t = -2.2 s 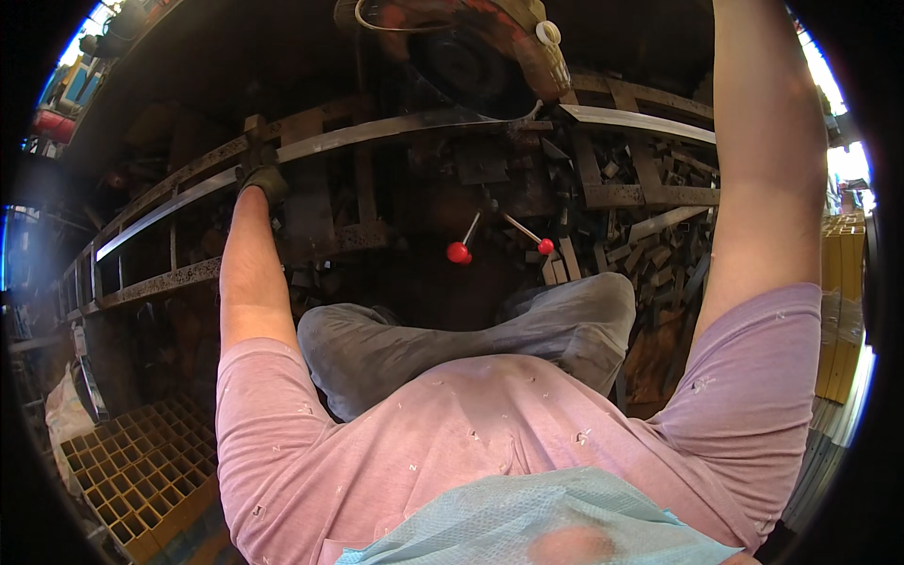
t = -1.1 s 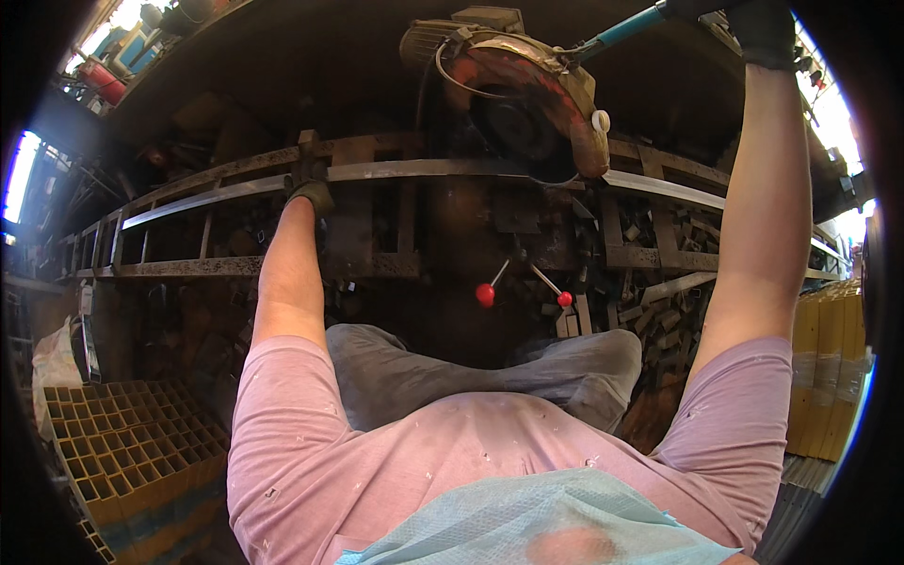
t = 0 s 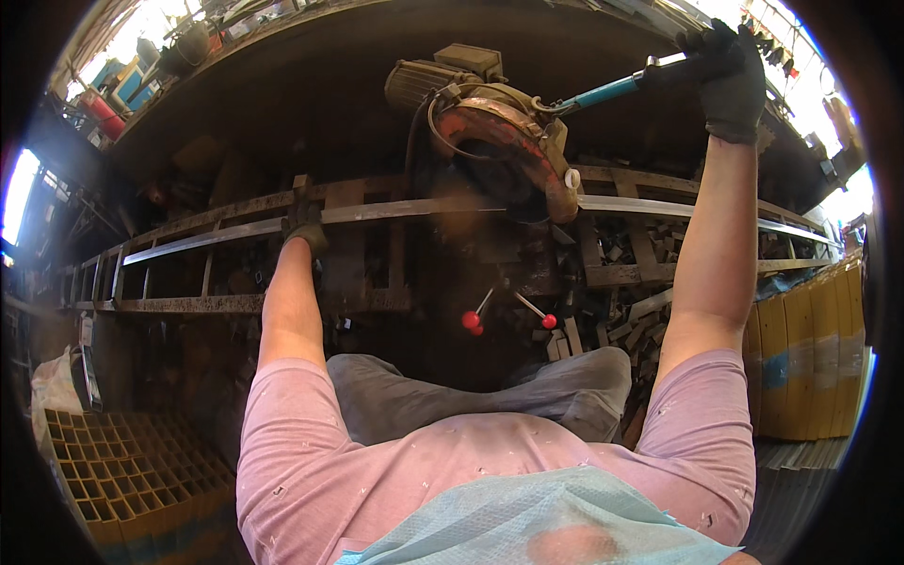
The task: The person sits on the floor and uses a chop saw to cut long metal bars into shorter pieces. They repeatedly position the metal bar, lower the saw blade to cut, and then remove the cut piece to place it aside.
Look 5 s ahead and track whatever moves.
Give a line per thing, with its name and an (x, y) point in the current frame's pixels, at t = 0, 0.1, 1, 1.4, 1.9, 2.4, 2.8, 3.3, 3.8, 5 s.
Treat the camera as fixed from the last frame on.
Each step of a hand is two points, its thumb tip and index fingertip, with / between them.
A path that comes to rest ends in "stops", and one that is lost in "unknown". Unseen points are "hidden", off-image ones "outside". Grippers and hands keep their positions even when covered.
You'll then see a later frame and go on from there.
orange chop saw head with teal handle: (497, 141) (499, 143) (510, 157) (511, 156) (508, 151) (511, 153) (514, 153) (507, 150) (473, 112) (463, 110)
left hand: (317, 239)/(312, 202) (319, 241)/(313, 205) (314, 236)/(312, 208) (313, 236)/(309, 207) (310, 239)/(311, 213) (312, 241)/(308, 207) (314, 244)/(310, 208) (314, 245)/(310, 207) (318, 242)/(316, 214) (459, 320)/(448, 323)
right hand: (743, 42)/(716, 27) (746, 46)/(720, 31) (759, 49)/(738, 50) (761, 52)/(734, 47) (760, 59)/(739, 51) (768, 65)/(732, 45) (776, 82)/(744, 61) (755, 49)/(741, 47) outside (510, 306)/(521, 303)

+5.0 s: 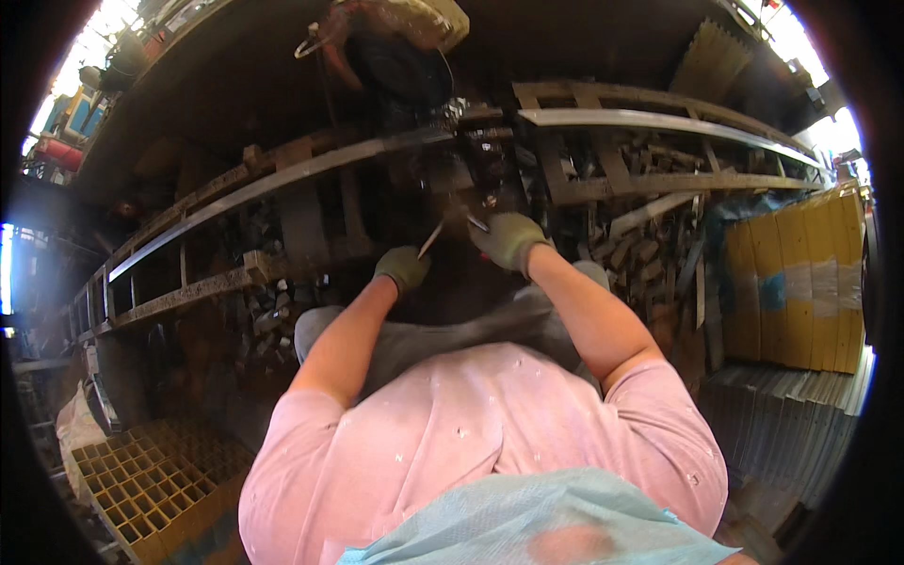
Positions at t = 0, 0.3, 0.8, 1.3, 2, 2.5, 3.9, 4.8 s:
shorter silver metal bar: (275, 179) (275, 179) (275, 179) (275, 179) (275, 179) (275, 179) (270, 178) (323, 259)
left hand: (429, 256)/(419, 261) (454, 260)/(446, 255) (514, 238)/(527, 239) (511, 295)/(521, 288) (417, 325)/(423, 299) (388, 310)/(395, 287) (244, 179)/(250, 170) (199, 270)/(220, 246)
right hand: (475, 234)/(488, 230) (429, 267)/(442, 249) (437, 250)/(453, 243) (444, 106)/(442, 89) (428, 104)/(432, 98) (584, 103)/(591, 91) (476, 217)/(483, 190) (587, 306)/(596, 264)

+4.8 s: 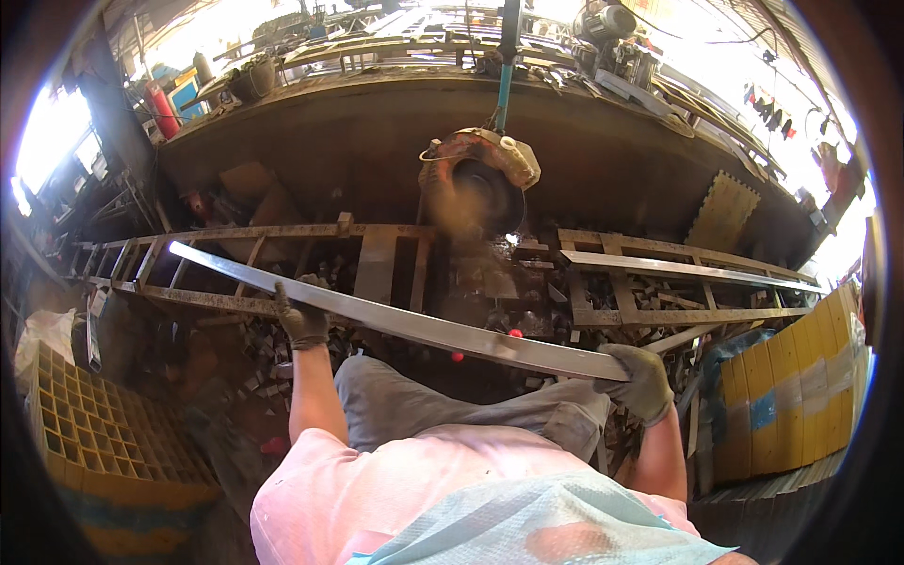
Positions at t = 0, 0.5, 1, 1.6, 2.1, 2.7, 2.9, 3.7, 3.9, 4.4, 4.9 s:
shorter silver metal bar: (388, 319) (466, 272) (461, 233) (339, 196) (312, 131) (314, 82) stops
longer silver metal bar: (699, 271) (699, 271) (699, 271) (699, 271) (699, 271) (699, 271) (699, 271) (681, 271) (689, 284) (686, 290) (587, 322)
left hand: (277, 282)/(302, 274) (416, 234)/(436, 227) (428, 177)/(442, 176) (375, 311)/(373, 310) (311, 188)/(307, 189) (375, 293)/(365, 277) (369, 329)/(367, 329) (378, 376)/(361, 382) (393, 375)/(379, 374) (517, 299)/(534, 272) (347, 337)/(360, 313)
right hand: (594, 383)/(604, 351) (664, 476)/(671, 451) (590, 453)/(595, 428) (399, 343)/(394, 315) (516, 375)/(516, 360) (535, 375)/(545, 361) (543, 362)/(546, 352) (594, 256)/(581, 253) (604, 273)/(591, 275) (539, 292)/(517, 296) (683, 315)/(658, 300)

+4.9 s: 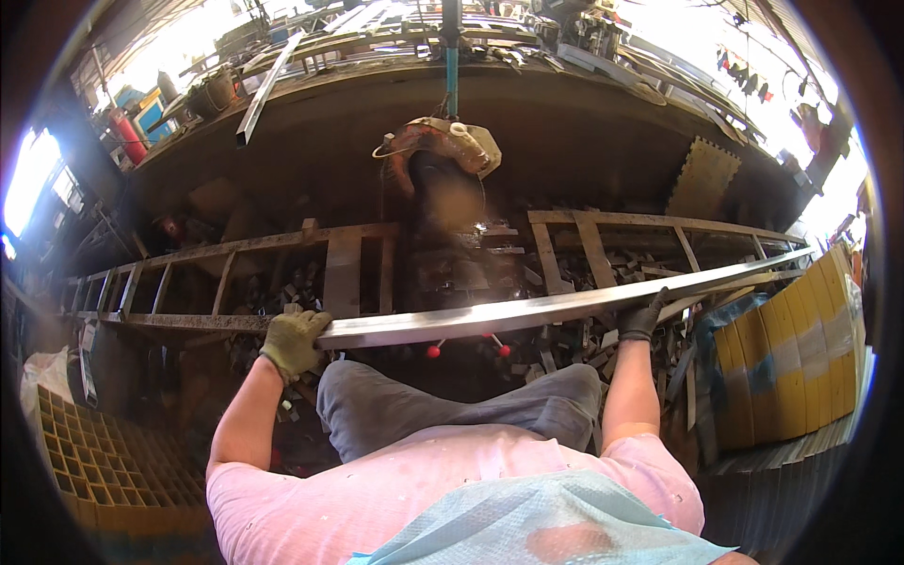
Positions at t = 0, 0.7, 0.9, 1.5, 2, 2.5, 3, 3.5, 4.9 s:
longer silver metal bar: (565, 305) (495, 293) (486, 293) (489, 252) (483, 246) (452, 252) (403, 255) (415, 251) (419, 254)
left hand: (318, 346)/(328, 320) (298, 313)/(296, 288) (329, 306)/(333, 289) (316, 266)/(324, 252) (316, 260)/(325, 249) (387, 254)/(386, 247) (298, 260)/(297, 256) (314, 257)/(315, 249) (310, 263)/(302, 246)
right hand: (667, 290)/(640, 276) (560, 266)/(533, 264) (532, 270)/(519, 265) (545, 302)/(531, 302) (576, 332)/(565, 335) (546, 318)/(535, 318) (572, 351)/(565, 342) (523, 338)/(518, 332) (505, 361)/(524, 336)

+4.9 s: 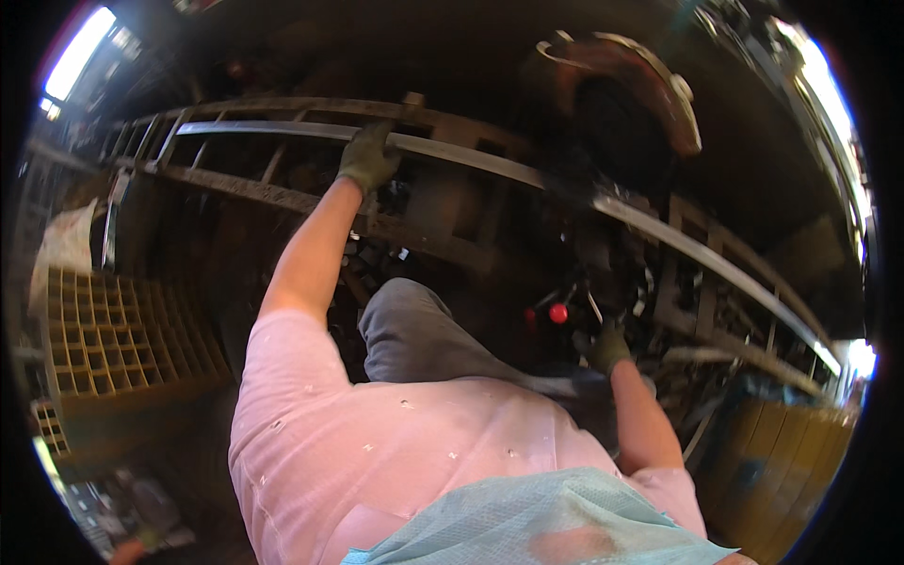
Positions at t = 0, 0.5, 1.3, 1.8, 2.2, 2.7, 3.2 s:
vise handwheel with red knobs: (568, 302) (579, 301) (567, 298) (580, 287) (580, 296) (595, 304) (584, 300)
longer silver metal bar: (530, 174) (549, 178) stops
left hand: (402, 149)/(398, 126) (596, 331)/(597, 322) (542, 352)/(535, 340) (557, 311)/(544, 300) (568, 298)/(567, 306) (574, 286)/(583, 291) (570, 286)/(570, 292)
right hand: (578, 337)/(605, 317) (564, 342)/(586, 317) (601, 334)/(605, 332) (595, 315)/(605, 310) (606, 323)/(619, 323) (624, 326)/(628, 317) (703, 18)/(696, 9)

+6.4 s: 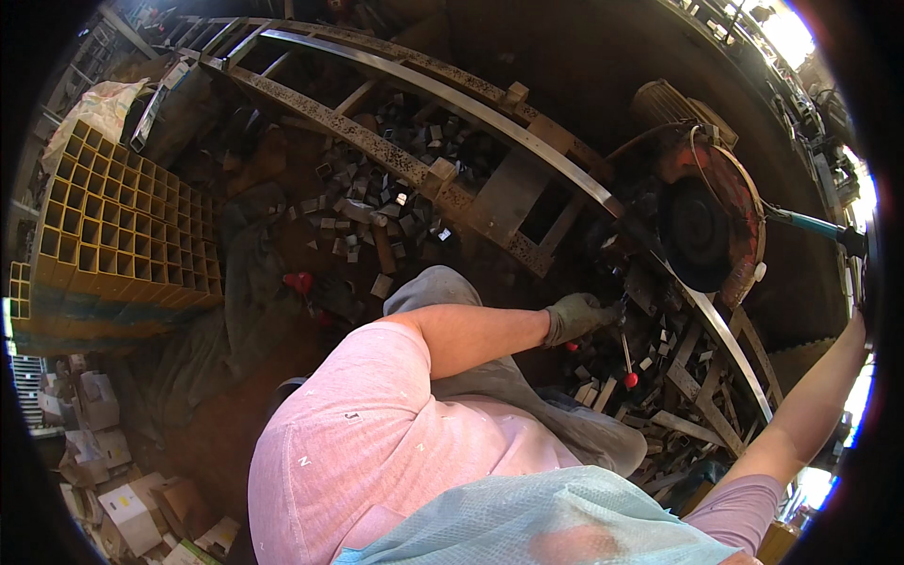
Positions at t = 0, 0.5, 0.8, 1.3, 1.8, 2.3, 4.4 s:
left hand: (622, 309)/(604, 325) (618, 315)/(608, 325) (607, 312)/(602, 316) (604, 310)/(599, 316) (600, 310)/(599, 309) (594, 306)/(594, 310) (591, 311)/(589, 306)

